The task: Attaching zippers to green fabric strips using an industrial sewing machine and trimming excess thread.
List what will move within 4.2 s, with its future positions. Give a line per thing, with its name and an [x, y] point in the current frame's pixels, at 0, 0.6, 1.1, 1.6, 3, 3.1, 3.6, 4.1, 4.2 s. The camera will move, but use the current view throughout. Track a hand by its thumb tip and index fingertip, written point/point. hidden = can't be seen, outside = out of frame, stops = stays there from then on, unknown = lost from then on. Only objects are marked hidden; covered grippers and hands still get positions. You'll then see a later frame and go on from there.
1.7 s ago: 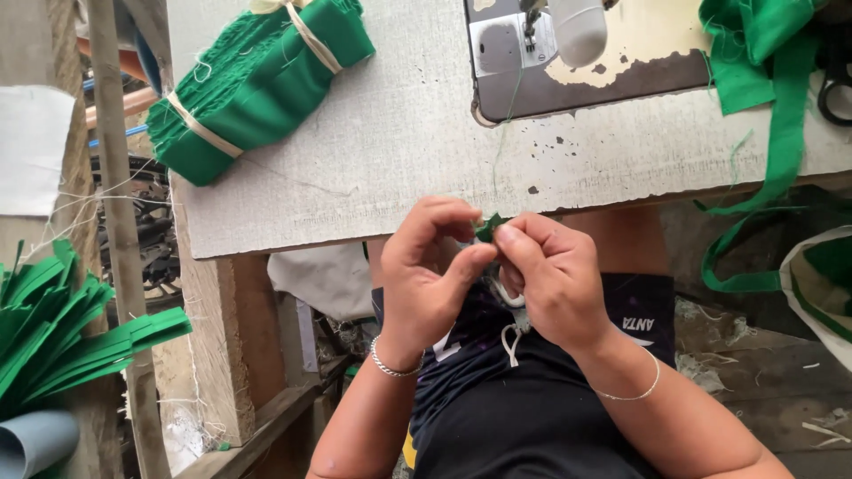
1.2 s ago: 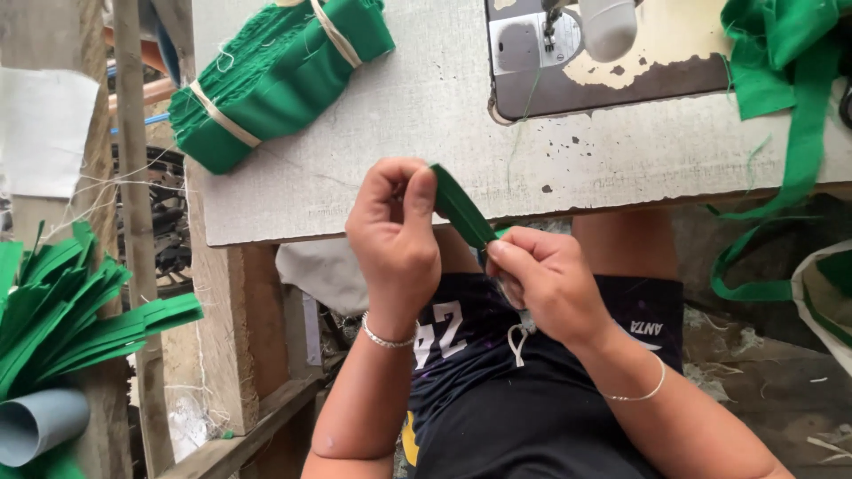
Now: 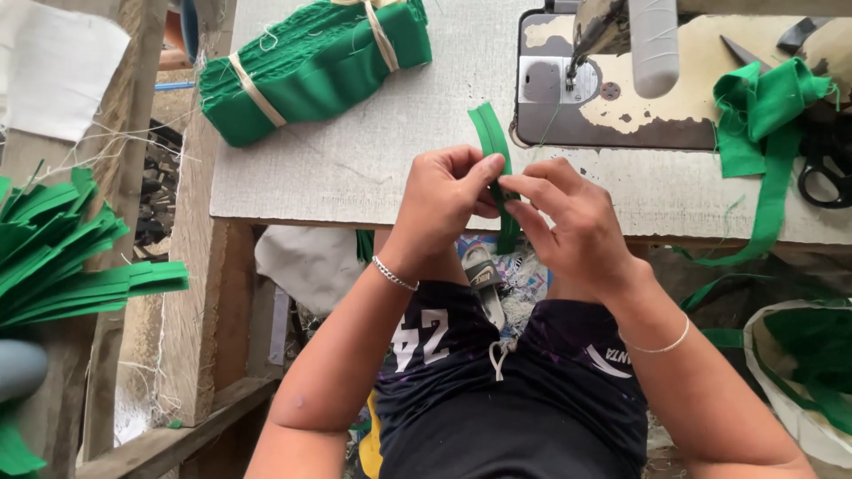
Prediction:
green zipper: [499, 170] [476, 142] [493, 122] [498, 107] [383, 185] [378, 178] [405, 143] [466, 164] [468, 161]
left hand: [499, 160]/[501, 179] [463, 66]/[441, 101] [494, 2]/[473, 27] [499, 239]/[475, 208] [326, 144]/[314, 138] [326, 147]/[308, 136] [473, 171]/[465, 128] [491, 210]/[487, 165] [488, 213]/[483, 168]
right hand: [511, 198]/[499, 179] [498, 213]/[495, 220] [498, 218]/[492, 224] [490, 202]/[483, 205] [587, 118]/[591, 87] [580, 128]/[569, 107] [521, 206]/[527, 187] [573, 228]/[583, 182] [586, 230]/[599, 188]

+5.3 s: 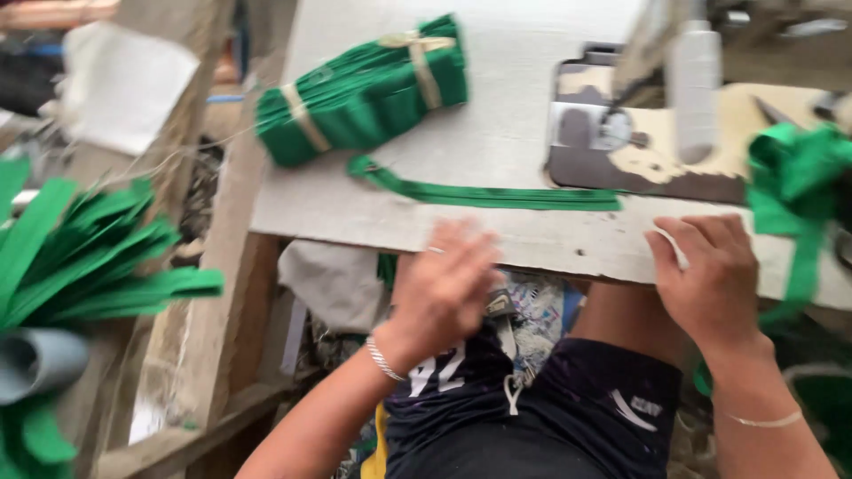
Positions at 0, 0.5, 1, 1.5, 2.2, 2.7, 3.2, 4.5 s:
green zipper: [482, 197] [472, 197] [473, 197] [486, 193] [479, 196] [544, 246] [556, 264] [591, 231]
green fabric strip: hidden hidden hidden [378, 84] [549, 254] [588, 302] [592, 288] [515, 225]
right hand: [652, 230]/[657, 221] [586, 254]/[598, 213] [581, 246]/[593, 205] [590, 246]/[604, 208] [602, 206]/[606, 210] [638, 287]/[635, 253] [628, 306]/[621, 296] [607, 158]/[608, 154]

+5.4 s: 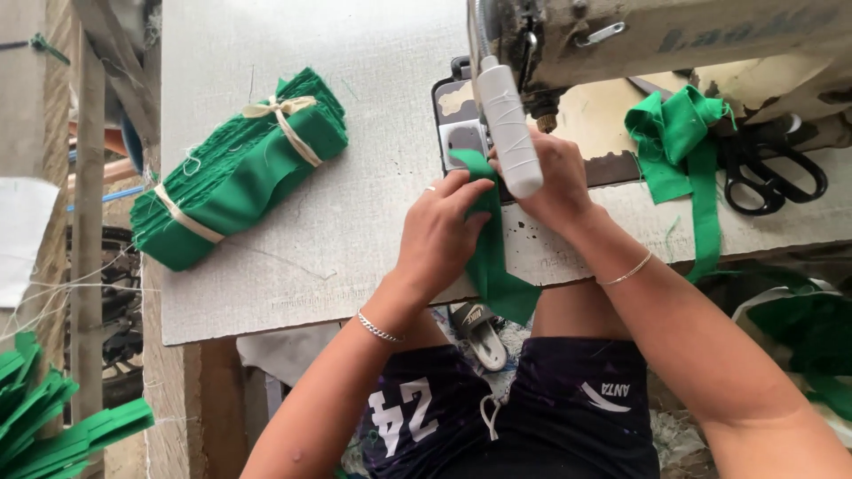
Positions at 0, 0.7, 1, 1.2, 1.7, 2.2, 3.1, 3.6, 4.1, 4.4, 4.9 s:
green zipper: [498, 253] [499, 272] hidden hidden hidden hidden hidden [522, 279] stops
green fabric strip: [490, 246] [485, 245] [504, 255] [508, 249] [502, 244] [500, 242] [498, 248] [495, 238] stops
left hand: [485, 214]/[490, 184] [492, 213]/[482, 183] [520, 229]/[513, 195] [521, 220]/[509, 204] [520, 214]/[507, 184] [516, 214]/[504, 187] [503, 200]/[493, 167] [499, 199]/[492, 168] [500, 194]/[491, 161] [501, 192]/[490, 157] [502, 191]/[489, 154]
right hand: [499, 159]/[498, 154] [503, 179]/[511, 177] [511, 301]/[516, 262] [496, 321]/[493, 275] [512, 305]/[505, 270] [514, 304]/[500, 286] [504, 233]/[519, 201] [502, 226]/[511, 192] [507, 227]/[511, 190] [506, 232]/[514, 192] [503, 228]/[518, 187]

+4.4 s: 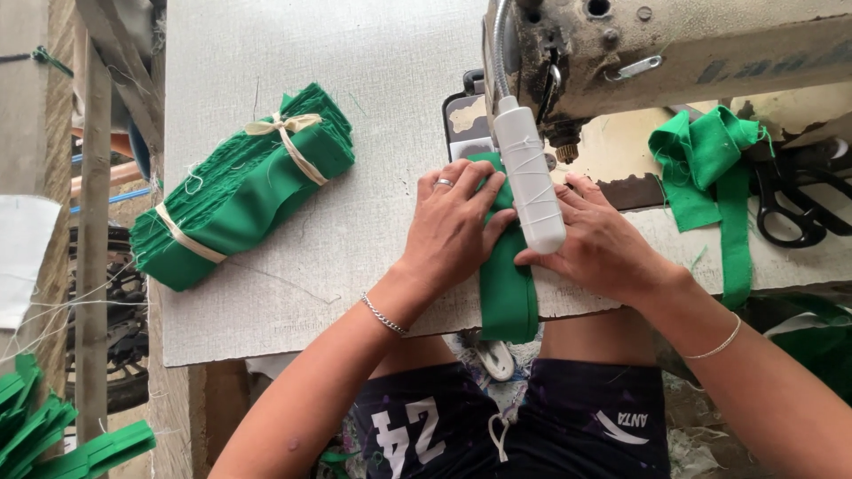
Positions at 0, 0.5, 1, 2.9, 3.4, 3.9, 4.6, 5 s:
green zipper: [534, 309] [535, 310] [533, 309] hidden hidden [511, 307] [517, 324] [513, 324]
green fabric strip: [505, 259] [506, 258] [504, 257] [510, 263] [506, 248] [492, 238] [535, 226] [497, 244]
left hand: [512, 214]/[501, 177] [513, 212]/[501, 175] [512, 212]/[503, 176] [484, 208]/[496, 202] [507, 362]/[525, 319] [463, 268]/[483, 264] [496, 243]/[485, 226] [484, 254]/[489, 220]

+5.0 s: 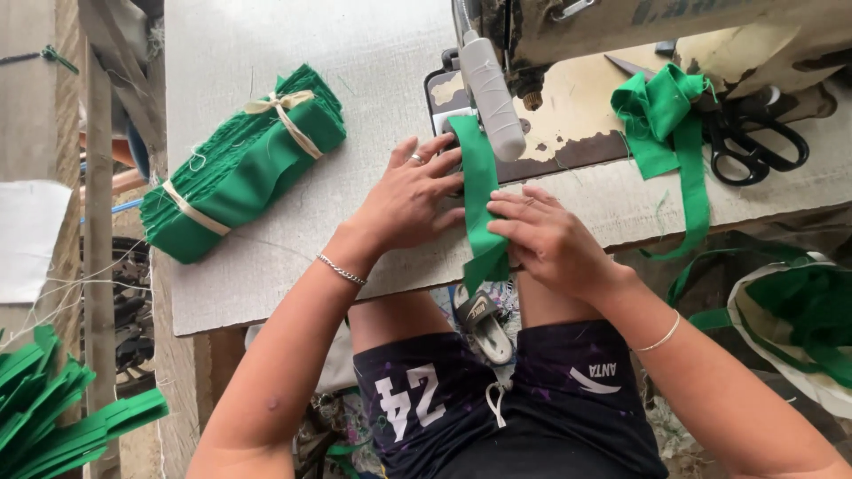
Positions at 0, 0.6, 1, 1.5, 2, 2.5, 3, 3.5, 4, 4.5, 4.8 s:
green zipper: [498, 270] [502, 285] [505, 295] [488, 288] [513, 319] [509, 320] [504, 312] [509, 310] [514, 307] [504, 284] [505, 284]
green fabric strip: [479, 200] [481, 199] [482, 199] [480, 205] [477, 207] [475, 210] [479, 207] [482, 203] [481, 197] [475, 173] [476, 175]
left hand: [469, 213]/[472, 181] [472, 215]/[473, 182] [471, 202]/[479, 166] [515, 310]/[491, 279] [528, 334]/[531, 339] [524, 341]/[530, 345] [481, 261]/[483, 237] [491, 247]/[495, 201] [490, 240]/[494, 198] [498, 238]/[497, 199] [495, 262]/[500, 233]
right hand: [501, 233]/[486, 225] [505, 239]/[489, 233] [503, 228]/[490, 226] [508, 276]/[501, 273] [501, 296]/[498, 290] [514, 300]/[500, 296] [513, 303]/[499, 300] [521, 307]/[506, 296] [519, 300]/[507, 289] [506, 274]/[498, 266] [509, 276]/[500, 270]

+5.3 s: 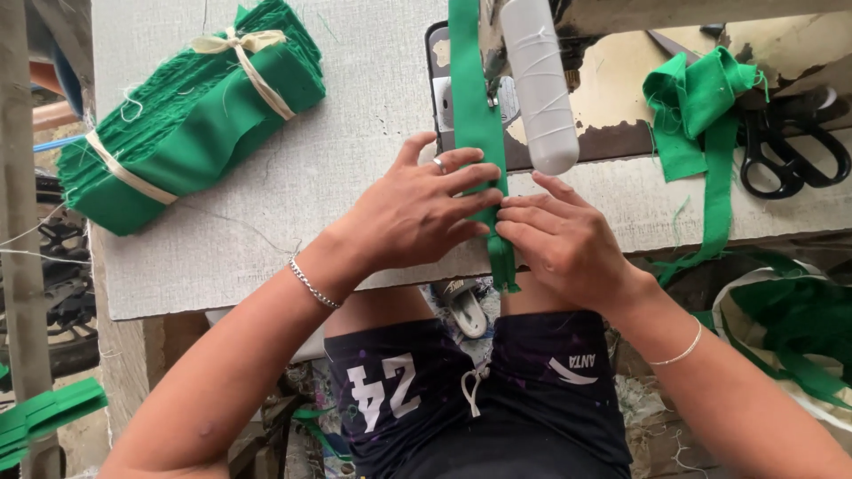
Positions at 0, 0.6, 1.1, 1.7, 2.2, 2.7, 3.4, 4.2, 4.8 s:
green zipper: [501, 253] [501, 215] [488, 192] [497, 196] [495, 184] [495, 187] [498, 191] stops
green fabric strip: [474, 106] [471, 87] [449, 68] [465, 72] [465, 55] [463, 51] [465, 43] [466, 40] [465, 29]
left hand: [491, 234]/[501, 198] [490, 199]/[492, 166] [486, 169]/[479, 145] [495, 157]/[478, 148] [485, 141]/[480, 148] [486, 146]/[480, 145] [490, 153]/[484, 148] [489, 155]/[488, 151] [493, 164]/[488, 161]
right hand: [500, 236]/[496, 232] [506, 183]/[499, 180] [503, 156]/[478, 155] [499, 141]/[506, 142] [500, 137]/[504, 133] [504, 163]/[495, 143] [500, 199]/[501, 172] stops

